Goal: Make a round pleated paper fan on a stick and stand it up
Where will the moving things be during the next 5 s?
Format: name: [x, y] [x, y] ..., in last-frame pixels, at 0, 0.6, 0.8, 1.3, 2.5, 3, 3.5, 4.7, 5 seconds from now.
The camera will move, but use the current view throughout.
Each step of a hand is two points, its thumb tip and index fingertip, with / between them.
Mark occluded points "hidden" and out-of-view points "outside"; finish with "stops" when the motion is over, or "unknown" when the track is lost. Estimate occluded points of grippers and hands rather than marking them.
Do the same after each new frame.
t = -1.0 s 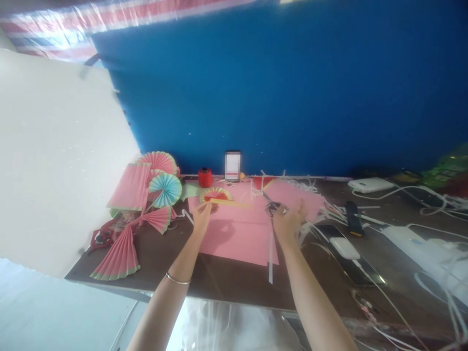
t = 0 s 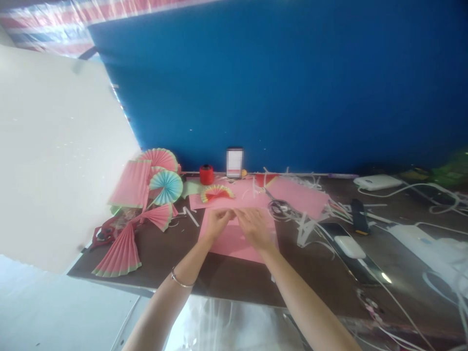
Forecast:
thin yellow stick: hidden hidden hidden hidden [238, 227] [234, 221] [230, 214] [226, 209] [227, 207]
left hand: [232, 211]/[236, 213] [233, 210]/[237, 213] [232, 210]/[236, 213] [227, 205]/[230, 211] [228, 205]/[229, 212] [230, 208]/[232, 213] [232, 207]/[234, 211] [207, 193]/[213, 192] [207, 193]/[211, 192]
right hand: [241, 219]/[231, 210] [241, 218]/[231, 210] [240, 219]/[230, 211] [239, 210]/[234, 208] [235, 222]/[233, 229] [235, 223]/[232, 228] unknown

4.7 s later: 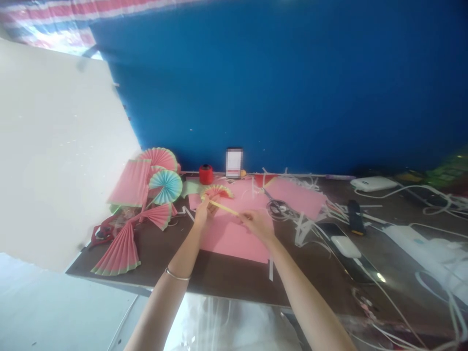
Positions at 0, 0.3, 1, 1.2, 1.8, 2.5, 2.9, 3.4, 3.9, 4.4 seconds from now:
red and yellow pleated paper fan: [217, 192] [217, 192] [218, 192] [219, 193] [232, 197] [239, 202] [248, 199] [245, 199] [244, 201] [237, 194]
thin yellow stick: [226, 209] [226, 207] [239, 208] [238, 208] [234, 206] hidden hidden hidden hidden hidden
left hand: [207, 193]/[213, 192] [207, 193]/[211, 192] [209, 205]/[209, 201] [206, 204]/[208, 202] [217, 203]/[220, 202] [225, 209]/[232, 207] [234, 213]/[233, 210] [231, 207]/[230, 206] [234, 211]/[237, 210] [226, 205]/[225, 201]
right hand: [238, 213]/[237, 220] [241, 213]/[238, 217] [255, 214]/[251, 210] [255, 213]/[251, 214] [242, 210]/[244, 205] [242, 210]/[243, 210] [251, 206]/[250, 208] [248, 209]/[246, 212] [247, 211]/[246, 214] [246, 209]/[246, 208]

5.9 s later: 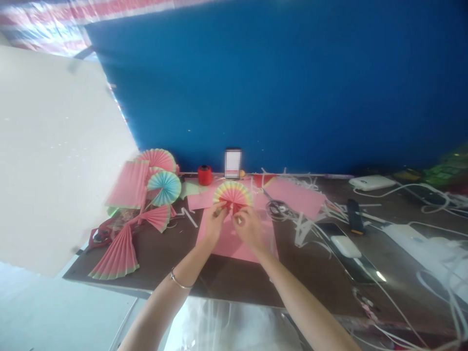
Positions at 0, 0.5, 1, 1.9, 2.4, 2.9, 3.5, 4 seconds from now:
red and yellow pleated paper fan: [233, 195] [233, 199] [233, 199] stops
left hand: [227, 209]/[226, 203] [228, 211]/[229, 205] [231, 210]/[229, 206] [236, 213]/[235, 210] [232, 213]/[232, 209] stops

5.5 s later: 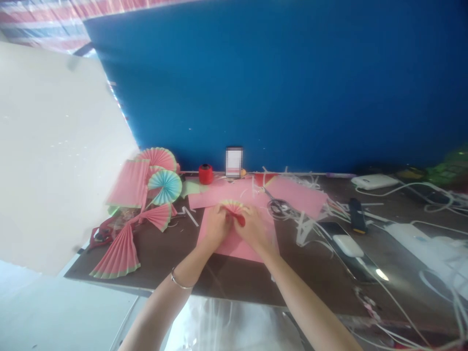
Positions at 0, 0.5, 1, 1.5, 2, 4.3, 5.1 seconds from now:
left hand: [227, 216]/[231, 216] [224, 217]/[229, 217] [229, 220]/[231, 223] [221, 218]/[227, 218] [224, 221]/[228, 220] [228, 222]/[231, 221] [221, 205]/[213, 196]
right hand: [239, 217]/[236, 216] [238, 218]/[236, 217] [243, 217]/[240, 220] [252, 218]/[248, 213] [241, 218]/[241, 223] [241, 223]/[236, 224] [247, 211]/[241, 210]

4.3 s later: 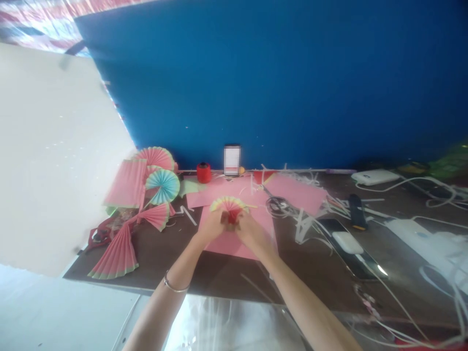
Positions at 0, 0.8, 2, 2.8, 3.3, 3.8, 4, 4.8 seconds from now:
red and yellow pleated paper fan: [230, 208] [229, 207] [227, 204] [224, 196] [224, 199] [226, 199] [229, 200] [233, 203]
left hand: [227, 221]/[229, 220] [219, 204]/[211, 194] [216, 203]/[220, 198] [235, 213]/[235, 203] [232, 207]/[233, 197] unknown
right hand: [240, 222]/[235, 223] [245, 209]/[239, 208] [246, 212]/[236, 207] [237, 212]/[233, 208] [238, 213]/[235, 209] [238, 212]/[234, 211] stops

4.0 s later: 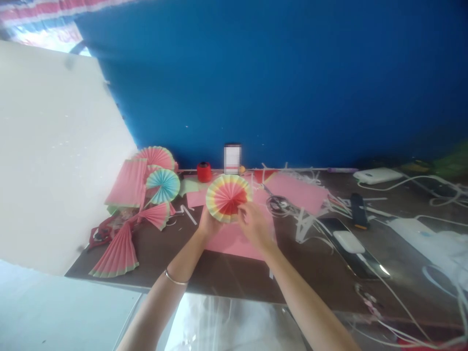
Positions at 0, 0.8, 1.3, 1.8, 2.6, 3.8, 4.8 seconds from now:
red and yellow pleated paper fan: [230, 199] [233, 202] [235, 203] [235, 203] [235, 204] [225, 207] [235, 226]
left hand: [218, 198]/[227, 195] [229, 208]/[233, 201] [231, 209]/[233, 199] [231, 210]/[231, 203] [227, 210]/[230, 203] [223, 207]/[220, 198] [230, 222]/[230, 209]
right hand: [241, 210]/[237, 210] [242, 210]/[237, 209] [242, 209]/[238, 209] [243, 212]/[239, 209] [244, 209]/[240, 209] [244, 208]/[244, 202] [245, 206]/[246, 201]

